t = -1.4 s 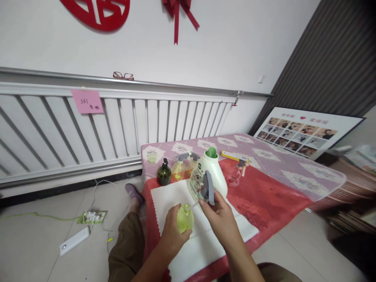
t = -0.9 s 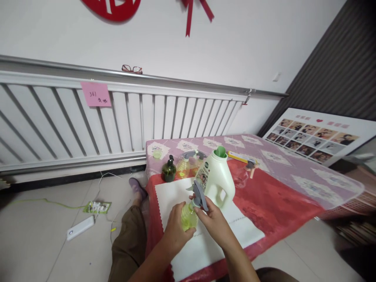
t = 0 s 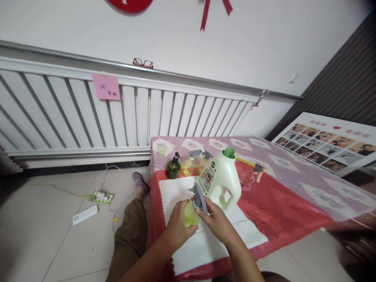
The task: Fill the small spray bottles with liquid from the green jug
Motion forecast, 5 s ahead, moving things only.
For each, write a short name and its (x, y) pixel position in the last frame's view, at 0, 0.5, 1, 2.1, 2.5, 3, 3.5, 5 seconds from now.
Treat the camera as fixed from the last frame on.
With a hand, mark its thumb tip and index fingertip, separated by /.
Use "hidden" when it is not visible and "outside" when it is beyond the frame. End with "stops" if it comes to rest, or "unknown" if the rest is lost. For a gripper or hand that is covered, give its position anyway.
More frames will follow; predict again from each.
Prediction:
grey trigger spray head: (199, 197) (200, 201) (200, 203) (197, 205) (196, 205) (196, 204) stops
left hand: (192, 227)/(190, 200) (192, 226)/(189, 202) (189, 217)/(186, 200) (196, 211)/(197, 199) (199, 212)/(192, 200) (197, 213)/(193, 198) (197, 211)/(194, 198) (193, 216)/(191, 200)
right hand: (195, 208)/(191, 198) (193, 208)/(194, 203) (195, 213)/(196, 207) (193, 213)/(194, 203) (191, 214)/(192, 205) (191, 213)/(193, 202) (191, 213)/(193, 201) (193, 212)/(191, 205)

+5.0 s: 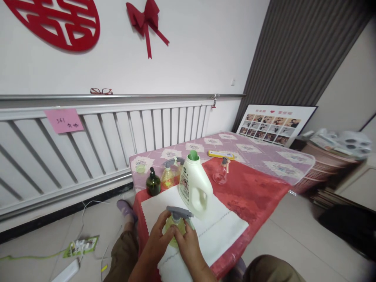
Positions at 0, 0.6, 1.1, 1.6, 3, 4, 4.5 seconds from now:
yellow-green ribbed spray bottle: (176, 230) (175, 231) (175, 233) (192, 243) hidden (238, 183) (238, 183)
grey trigger spray head: (179, 214) (179, 212) (175, 213) (195, 218) hidden (243, 169) (243, 169)
left hand: (174, 227)/(172, 211) (179, 238)/(169, 214) (182, 239)/(171, 211) (197, 261)/(190, 219) unknown
right hand: (174, 223)/(172, 216) (174, 227)/(172, 215) (177, 241)/(176, 215) (197, 259)/(190, 222) unknown

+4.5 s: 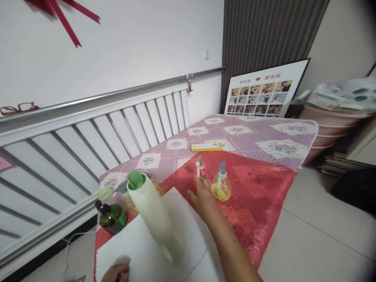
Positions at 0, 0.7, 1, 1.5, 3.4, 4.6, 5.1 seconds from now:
pale green detergent jug: (157, 218) (157, 218) (157, 218) (160, 210) (172, 214) (171, 223) (169, 222)
yellow-green ribbed spray bottle: (157, 189) hidden hidden hidden hidden (127, 281) (136, 278)
right hand: (191, 189)/(192, 175) (180, 207)/(180, 203) (166, 237)/(163, 235) (164, 228)/(165, 221) (178, 236)/(173, 224) (173, 272)/(178, 261) outside/(129, 266)

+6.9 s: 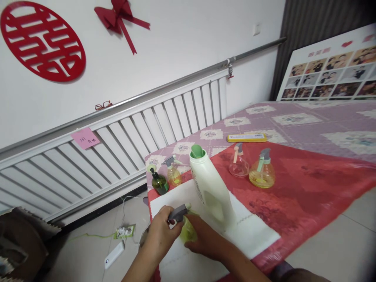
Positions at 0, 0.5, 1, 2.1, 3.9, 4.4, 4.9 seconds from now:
yellow-green ribbed spray bottle: (187, 231) (187, 230) (187, 228) (187, 228) (181, 228) (184, 221) (186, 214)
grey trigger spray head: (178, 214) (179, 213) (181, 213) (177, 219) (159, 204) (156, 202) (157, 207)
left hand: (178, 222)/(177, 219) (184, 238)/(180, 221) unknown

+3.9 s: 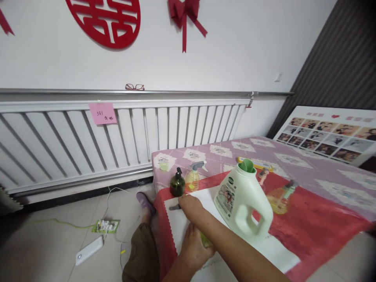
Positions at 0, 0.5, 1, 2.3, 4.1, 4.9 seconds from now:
pale green detergent jug: (243, 201) (243, 201) (243, 201) (261, 220) (271, 233) (270, 232)
yellow-green ribbed spray bottle: (206, 237) (210, 231) (213, 224) (199, 224) (196, 221) (197, 221)
right hand: (178, 207)/(179, 200) (173, 205)/(175, 198) (183, 211)/(180, 202) (273, 215)/(272, 213) (246, 211)/(262, 216) (247, 210)/(264, 216)

